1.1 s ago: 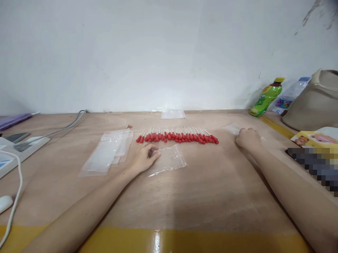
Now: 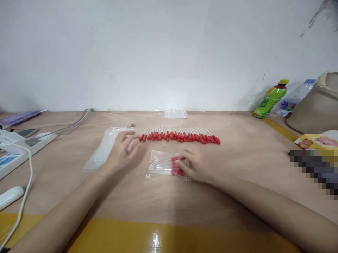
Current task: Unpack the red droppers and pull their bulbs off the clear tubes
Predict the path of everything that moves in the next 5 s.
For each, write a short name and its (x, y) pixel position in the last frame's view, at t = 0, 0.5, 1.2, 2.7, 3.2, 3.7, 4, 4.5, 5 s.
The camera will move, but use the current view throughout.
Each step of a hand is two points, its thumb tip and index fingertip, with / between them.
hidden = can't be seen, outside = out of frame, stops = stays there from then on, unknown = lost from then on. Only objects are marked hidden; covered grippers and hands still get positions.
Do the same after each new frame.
clear zip bag for droppers: (168, 165) (170, 160) (168, 159) (171, 160) (174, 161) (174, 161) (174, 161) (172, 164) (166, 161)
left hand: (139, 145)/(140, 138) (180, 167)/(184, 151) (180, 166)/(184, 152) (178, 160)/(183, 152) (179, 157)/(184, 156) (176, 156)/(181, 156) (176, 157)/(181, 158) (179, 160)/(178, 161) (170, 151)/(172, 151)
right hand: (179, 162)/(181, 164) (191, 162)/(188, 162) (186, 162)/(183, 163) (184, 158)/(183, 160) (188, 154)/(183, 156) (185, 157)/(182, 158) (186, 159)/(184, 162) (186, 159)/(184, 164) (183, 162)/(183, 161)

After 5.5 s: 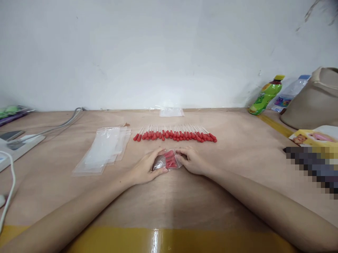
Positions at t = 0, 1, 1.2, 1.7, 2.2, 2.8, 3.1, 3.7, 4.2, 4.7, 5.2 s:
bunch of red droppers: (170, 156) (181, 152) (194, 143) (206, 130) (206, 130) (205, 132) (205, 134) (206, 133) (204, 133) (203, 128) hidden
right hand: (176, 156)/(173, 156) (186, 152)/(185, 149) (201, 140)/(197, 138) (209, 132)/(204, 129) (206, 133)/(203, 130) (200, 134)/(202, 127) (201, 135)/(199, 126) (204, 132)/(202, 130) (198, 132)/(198, 131) (198, 127)/(201, 133) (191, 142)/(191, 143)

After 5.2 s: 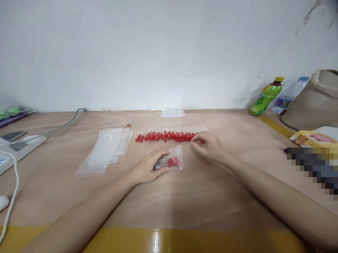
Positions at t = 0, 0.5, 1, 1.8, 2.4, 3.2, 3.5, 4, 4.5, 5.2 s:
clear zip bag for droppers: (170, 160) (168, 161) (168, 163) (163, 161) (163, 162) (131, 140) (106, 150) (87, 171) stops
bunch of red droppers: (171, 163) (171, 165) (182, 161) (199, 134) (197, 133) hidden hidden hidden hidden hidden
red dropper bulb: (138, 138) (138, 138) (138, 138) (138, 138) (138, 138) (138, 138) (138, 138) (138, 138) (138, 138) (133, 131)
clear dropper tube: (143, 131) (143, 131) (143, 131) (143, 131) (143, 131) (143, 131) (143, 131) (143, 131) (143, 131) (136, 122)
left hand: (169, 169)/(170, 153) (168, 170)/(171, 153) (166, 175)/(171, 156) (169, 171)/(178, 162) (169, 172)/(171, 152) (124, 133)/(120, 133) (101, 136)/(92, 140) (159, 161)/(161, 154) (154, 154)/(157, 150) (132, 134)/(132, 134)
right hand: (194, 143)/(193, 144) (175, 169)/(176, 166) (184, 166)/(184, 159) (197, 134)/(193, 133) (176, 172)/(170, 156) (184, 164)/(178, 154) (184, 164)/(178, 155) (187, 161)/(181, 152) stops

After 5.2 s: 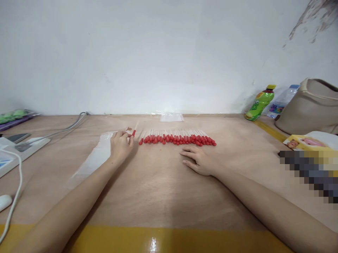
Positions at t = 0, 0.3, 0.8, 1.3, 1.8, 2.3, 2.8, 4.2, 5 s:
red dropper bulb: (134, 134) (156, 148) (165, 155) (168, 155) (169, 155) (167, 156) hidden (142, 149) (147, 151)
clear dropper tube: (137, 125) (168, 142) (174, 154) (174, 155) (171, 155) (170, 156) (170, 157) (175, 150) (170, 151)
left hand: (133, 136)/(133, 137) (152, 151)/(155, 149) (161, 157)/(164, 153) (170, 159)/(173, 155) (171, 159)/(174, 152) (170, 159)/(172, 158) (168, 160)/(171, 159) (146, 149)/(145, 148) (146, 149)/(145, 145)
right hand: (185, 162)/(180, 154) (185, 156)/(182, 142) (176, 156)/(174, 154) (174, 158)/(171, 157) (173, 159)/(168, 157) (174, 159)/(172, 161) (175, 160)/(173, 162) (179, 152)/(175, 152) (167, 162)/(169, 154)

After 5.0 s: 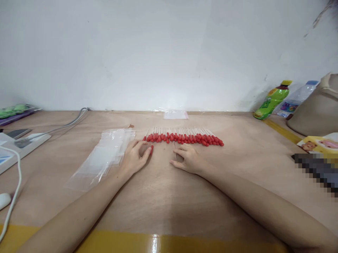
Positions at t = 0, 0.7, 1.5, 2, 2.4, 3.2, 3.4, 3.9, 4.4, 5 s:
red dropper bulb: (145, 138) (144, 139) (161, 150) (170, 156) (173, 159) (172, 161) (172, 161) (172, 163) (170, 163) (149, 151)
clear dropper tube: (148, 131) (148, 131) (173, 147) (179, 157) (178, 159) (177, 160) (177, 161) (177, 162) (177, 163) (184, 145)
left hand: (149, 148)/(148, 144) (147, 141)/(146, 137) (158, 153)/(159, 145) (167, 159)/(170, 154) (174, 161)/(177, 155) (175, 161)/(178, 158) (174, 162)/(177, 160) (172, 164)/(177, 163) (170, 165)/(174, 164) (142, 142)/(145, 136)
right hand: (172, 162)/(173, 154) (183, 157)/(183, 156) (186, 155)/(184, 140) (183, 158)/(180, 156) (181, 160)/(178, 156) (181, 161)/(175, 158) (182, 163)/(177, 161) (183, 165)/(177, 163) (185, 166)/(178, 163) (190, 150)/(187, 147)

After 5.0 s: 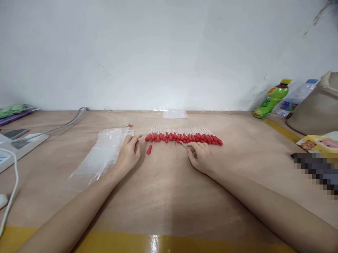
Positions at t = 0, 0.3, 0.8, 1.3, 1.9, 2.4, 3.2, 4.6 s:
red dropper bulb: (149, 150) (149, 150) (149, 150) (146, 148) (144, 149) stops
red dropper bulb: (147, 151) (139, 146) (141, 148) stops
clear dropper tube: (183, 145) (183, 147) (179, 150) (176, 154) stops
dropper with red bulb: (148, 136) (148, 136) (148, 136) (148, 136) (148, 136) (148, 136) (149, 137) (174, 160)
left hand: (141, 142)/(143, 136) (145, 144)/(143, 139) (150, 145)/(145, 145) (147, 149)/(147, 148) (146, 148)/(144, 148) (145, 147)/(141, 143) (152, 135)/(146, 138) (171, 161)/(173, 152)
right hand: (189, 150)/(186, 147) (185, 150)/(182, 150) (175, 157)/(176, 152) (171, 164)/(172, 153) (166, 162)/(167, 153) (171, 162)/(169, 156) (178, 158)/(175, 156) (178, 158)/(176, 157)

